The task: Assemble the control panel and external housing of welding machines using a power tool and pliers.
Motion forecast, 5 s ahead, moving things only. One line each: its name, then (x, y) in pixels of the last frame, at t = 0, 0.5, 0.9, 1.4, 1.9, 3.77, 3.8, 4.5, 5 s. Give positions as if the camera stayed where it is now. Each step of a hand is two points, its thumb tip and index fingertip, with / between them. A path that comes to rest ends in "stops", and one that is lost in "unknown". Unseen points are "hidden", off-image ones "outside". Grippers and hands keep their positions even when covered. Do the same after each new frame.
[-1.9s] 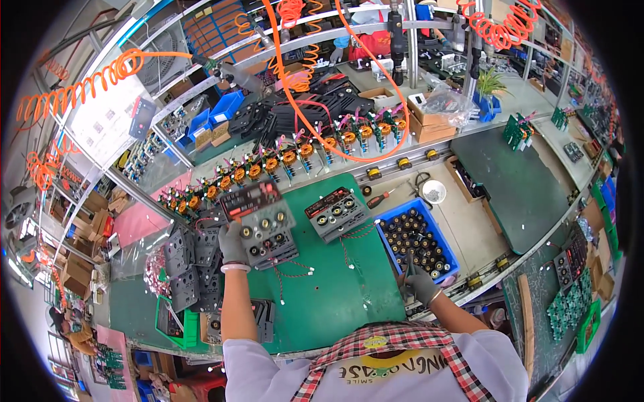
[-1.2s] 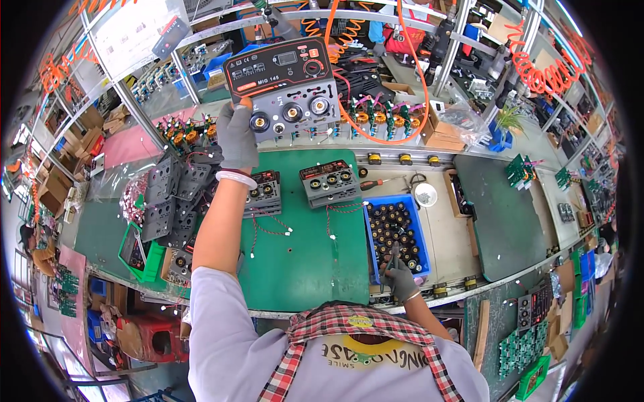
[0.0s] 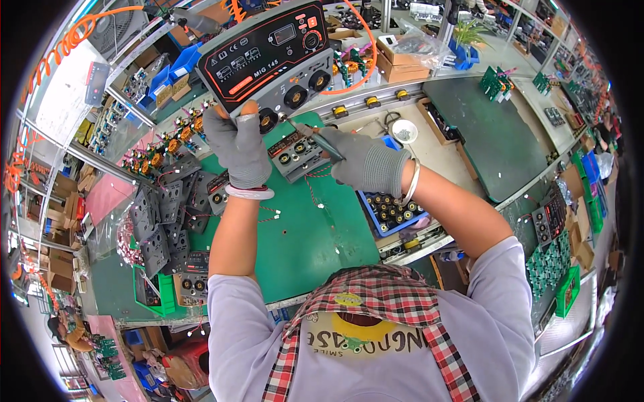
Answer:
green-handled pliers: (320, 142) (322, 148) (320, 147) (324, 152) (333, 156) (382, 242) (382, 242) (359, 195) (359, 193)
MIG 145 control panel: (270, 64) (279, 72) (280, 71) (290, 76) (306, 84) (304, 146) stops
MIG 145 control panel: (218, 191) (218, 191) (218, 191) (218, 191) (218, 191) (212, 154) (210, 151) (316, 114) (331, 115)
left hand: (247, 103)/(232, 102) (264, 111)/(242, 111) (261, 109)/(243, 111) (266, 112)/(254, 113) (284, 115)/(272, 117) (198, 177)/(198, 180) (194, 176)/(194, 175) (285, 142)/(276, 129) (307, 145)/(294, 132)
right hand: (338, 166)/(321, 138) (337, 175)/(327, 149) (334, 174)/(322, 153) (336, 176)/(317, 157) (345, 176)/(326, 159) (393, 258)/(379, 239) (393, 259)/(380, 240) (374, 229)/(355, 183) (373, 225)/(357, 184)

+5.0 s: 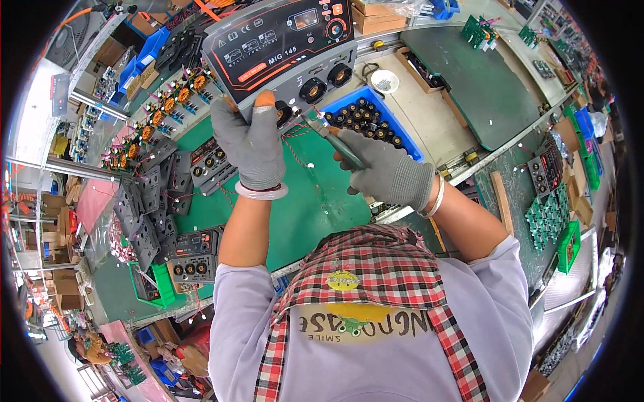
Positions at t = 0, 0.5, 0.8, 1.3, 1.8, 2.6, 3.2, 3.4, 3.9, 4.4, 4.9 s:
green-handled pliers: (337, 145) (338, 149) (340, 157) (349, 161) (386, 198) (385, 208) (375, 171) (355, 175) (319, 159) (304, 169) (300, 179)
MIG 145 control panel: (283, 56) (299, 65) (305, 74) (315, 75) (306, 169) stops
MIG 145 control panel: (210, 163) (210, 163) (210, 163) (210, 163) (210, 163) (210, 158) (169, 130) (188, 129) (241, 80) (226, 105) (231, 109)
left hand: (265, 97)/(251, 87) (279, 105)/(265, 97) (280, 114)/(267, 108) (292, 119)/(283, 111) (295, 176)/(293, 182) (204, 167)/(201, 164) (169, 170)/(164, 154) (194, 167)/(183, 150) (245, 143)/(212, 125) (249, 146)/(215, 125) (241, 147)/(218, 129)
right hand: (357, 178)/(334, 135) (358, 181)/(338, 151) (357, 189)/(336, 164) (364, 193)/(341, 163) (399, 218)/(383, 198) (395, 227)/(382, 208) (387, 194)/(367, 173) (378, 201)/(343, 168) (359, 192)/(325, 164) (327, 203)/(306, 170) (316, 216)/(301, 179)

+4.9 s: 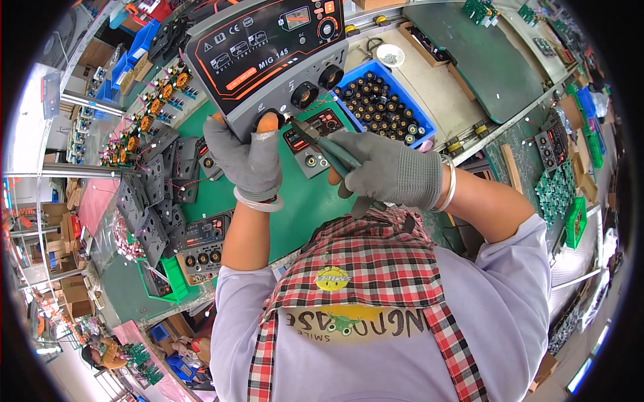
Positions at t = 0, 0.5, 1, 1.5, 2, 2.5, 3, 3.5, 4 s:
green-handled pliers: (327, 150) (335, 160) (339, 165) (393, 184) (397, 182) (389, 196) (360, 170) (299, 151) (403, 121)
MIG 145 control panel: (270, 60) (280, 66) (291, 75) (317, 139) (300, 146) (300, 146) (300, 146) (300, 146) hidden
MIG 145 control panel: (207, 158) (207, 158) (207, 158) (207, 158) (207, 158) (210, 154) (162, 138) (162, 94) (305, 128)
left hand: (262, 117)/(233, 101) (273, 124)/(239, 109) (285, 133)/(248, 117) (303, 151)/(301, 148) (243, 146)/(227, 153) (219, 159)/(212, 162) (174, 154)/(176, 148) (176, 134)/(172, 107) (297, 151)/(288, 141)
right hand: (349, 187)/(326, 151) (356, 195)/(327, 162) (357, 199)/(328, 168) (410, 209)/(389, 183) (410, 203)/(394, 179) (397, 214)/(383, 189) (377, 194)/(354, 163) (337, 188)/(295, 145) (398, 152)/(386, 120)

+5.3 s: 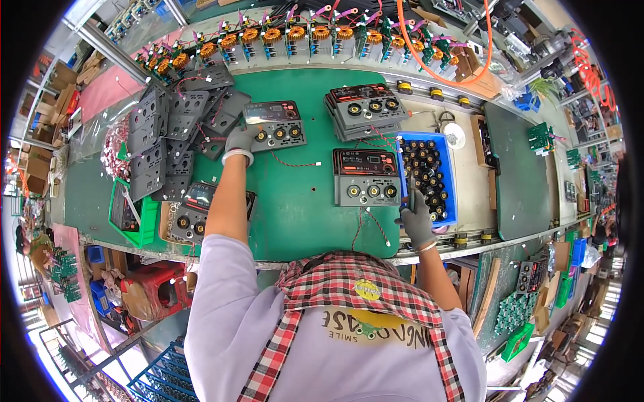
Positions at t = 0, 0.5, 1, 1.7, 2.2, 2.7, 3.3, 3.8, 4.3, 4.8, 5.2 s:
green-handled pliers: (412, 196) (358, 195) (383, 200) (383, 205) (383, 209) (401, 223) (418, 251) (406, 249) (344, 250) (324, 255) (299, 234)
MIG 145 control panel: (274, 126) (321, 95) (395, 117) (433, 150) (439, 147) (423, 154) (374, 178) (368, 177) stops
MIG 145 control panel: (194, 214) (194, 214) (194, 214) (194, 214) (194, 214) (194, 214) (194, 214) (194, 214) (223, 208) (212, 208) (194, 157)
left hand: (260, 126)/(248, 130) (271, 126)/(272, 122) (324, 155)/(311, 131) (351, 184)/(327, 152) (351, 177)/(332, 144) (361, 170)/(351, 161) (334, 168)/(322, 171) (250, 180)/(239, 176) (201, 203)/(191, 195) (199, 211)/(190, 203) (175, 183)/(180, 163)
right hand: (405, 209)/(408, 189) (372, 225)/(353, 193) (388, 238)/(379, 200) (389, 239)/(378, 211) (384, 240)/(376, 216) (405, 253)/(392, 224) (419, 268)/(410, 244) (411, 264)/(396, 238) (350, 272)/(341, 246) (328, 278)/(323, 249) (312, 272)/(292, 223)

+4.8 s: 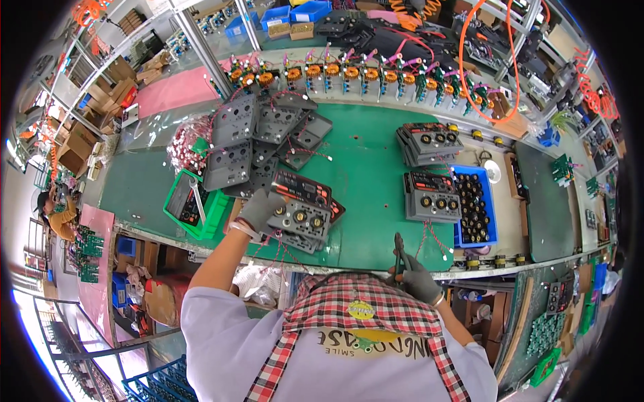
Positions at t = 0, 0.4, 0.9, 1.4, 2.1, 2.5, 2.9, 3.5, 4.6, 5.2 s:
green-handled pliers: (399, 255) (402, 217) (401, 207) (476, 205) (462, 197) (474, 211) (454, 226) (432, 238) (456, 186) (443, 193)
MIG 145 control panel: (299, 205) (337, 135) (397, 120) (435, 177) (438, 194) stops
MIG 145 control panel: hidden (315, 205) (315, 205) (315, 205) (315, 205) (315, 205) (311, 205) (313, 201) (410, 150) (391, 140)
left hand: (285, 206)/(271, 200) (301, 158)/(303, 145) (355, 155)/(341, 128) (401, 189)/(401, 176) (427, 197)/(420, 198) (347, 175)/(329, 169) (285, 206)/(270, 207) (295, 189)/(277, 190) (361, 175)/(364, 147) (353, 157)/(358, 137)
right hand: (404, 275)/(397, 252) (412, 249)/(395, 209) (411, 241)/(399, 199) (462, 220)/(467, 199) (459, 207)/(461, 195) (471, 207)/(471, 194) (447, 229)/(445, 218) (427, 251)/(425, 232) (442, 202)/(441, 183) (436, 208)/(436, 189)

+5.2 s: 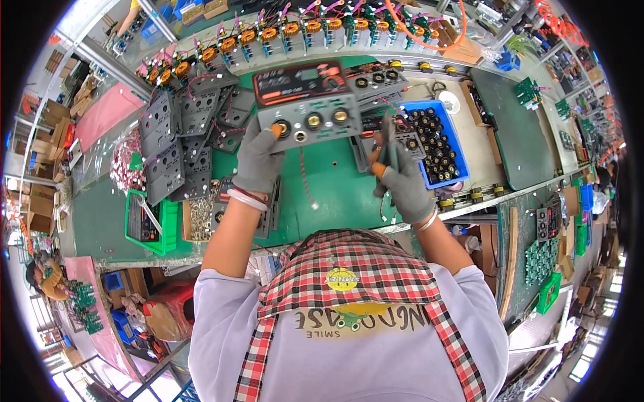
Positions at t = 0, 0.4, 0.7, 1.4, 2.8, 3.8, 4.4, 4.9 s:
green-handled pliers: (387, 146) (403, 206) (394, 200) (382, 204) (392, 204) (352, 168) (352, 170) (343, 177)
MIG 145 control panel: (223, 206) (223, 206) (223, 206) (244, 206) (308, 93) (375, 74) (381, 70) (338, 66)
left hand: (272, 133)/(275, 109) (284, 115)/(284, 109) (263, 121)/(252, 118) (232, 211)/(216, 204) (258, 128)/(250, 97) (299, 131)/(269, 97) (311, 133)/(284, 112) (301, 140)/(281, 118)
right hand: (382, 165)/(379, 143) (397, 218)/(396, 203) (393, 216)/(388, 198) (382, 224)/(375, 203) (394, 226)/(381, 193) (372, 204)/(353, 159) (366, 198)/(350, 173) (366, 204)/(335, 179)

